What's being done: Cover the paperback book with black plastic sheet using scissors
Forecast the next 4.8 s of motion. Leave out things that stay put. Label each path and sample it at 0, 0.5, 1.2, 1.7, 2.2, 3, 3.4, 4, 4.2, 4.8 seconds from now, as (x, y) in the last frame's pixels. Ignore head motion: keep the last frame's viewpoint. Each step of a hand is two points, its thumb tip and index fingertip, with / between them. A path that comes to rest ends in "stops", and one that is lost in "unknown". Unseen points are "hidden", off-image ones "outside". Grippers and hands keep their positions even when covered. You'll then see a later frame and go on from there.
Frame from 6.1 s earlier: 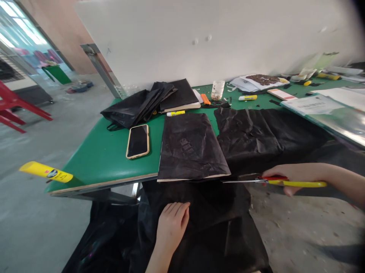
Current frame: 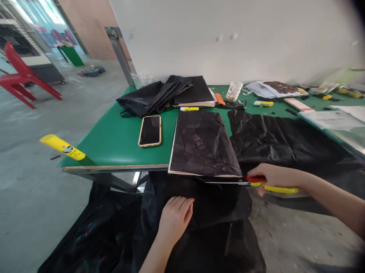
scissors with red and yellow handles: (253, 183) (255, 183) (257, 183) (252, 182) (252, 181) (252, 181) (252, 181) (249, 183) (247, 182) (241, 182)

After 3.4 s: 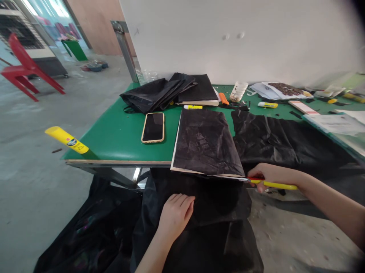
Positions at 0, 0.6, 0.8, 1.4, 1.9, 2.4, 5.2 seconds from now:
scissors with red and yellow handles: (254, 181) (251, 183) (249, 182) (243, 182) (243, 183) (243, 185) (231, 185)
right hand: (256, 193)/(260, 187) (257, 197)/(244, 186) (256, 198)/(242, 186) (246, 195)/(241, 188) (246, 196)/(245, 187) (249, 201)/(236, 190) (234, 196)/(230, 195)

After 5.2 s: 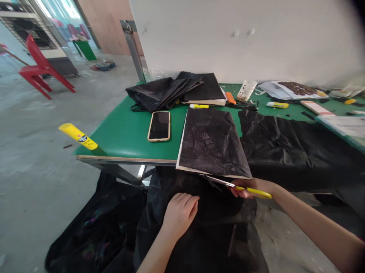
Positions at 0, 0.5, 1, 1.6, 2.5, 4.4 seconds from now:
scissors with red and yellow handles: (237, 187) (263, 169) (290, 151) (286, 147) (286, 147) (263, 145)
paperback book covered in black plastic: (212, 143) (212, 143) (212, 143) (213, 139) (227, 142) (195, 142)
left hand: (195, 202)/(201, 199) (187, 201)/(193, 197) (176, 180)/(176, 167) (172, 172)/(182, 161) (193, 169)/(194, 172) (148, 179)/(160, 178)

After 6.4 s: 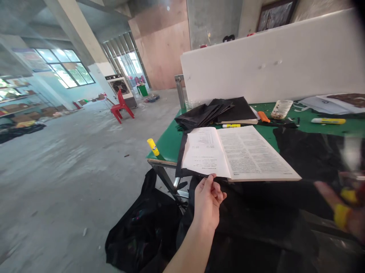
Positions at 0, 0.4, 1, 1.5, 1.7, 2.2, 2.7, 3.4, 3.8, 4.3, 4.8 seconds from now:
scissors with red and yellow handles: hidden (273, 194) (236, 195) (233, 196) (229, 196) (225, 197) (225, 198) (225, 200) (225, 198) (225, 197) (221, 195)

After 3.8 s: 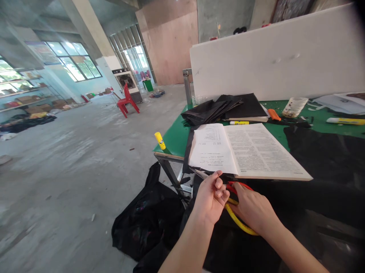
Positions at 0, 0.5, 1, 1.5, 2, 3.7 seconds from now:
scissors with red and yellow handles: (231, 194) (231, 193) (228, 190) (227, 189) (226, 189) (282, 184)
thin black plastic strip: (206, 171) (207, 171) (206, 171) (204, 171) (205, 172) (196, 199)
left hand: (218, 173)/(220, 172) (220, 174)/(222, 173) (218, 176)/(221, 175) (216, 175)/(219, 174) (217, 176)/(220, 176) (203, 206)/(208, 225)
right hand: (233, 200)/(235, 190) (232, 196)/(235, 188) (230, 192)/(234, 190) (226, 189)/(231, 188) (230, 186)/(230, 186) (274, 190)/(289, 191)

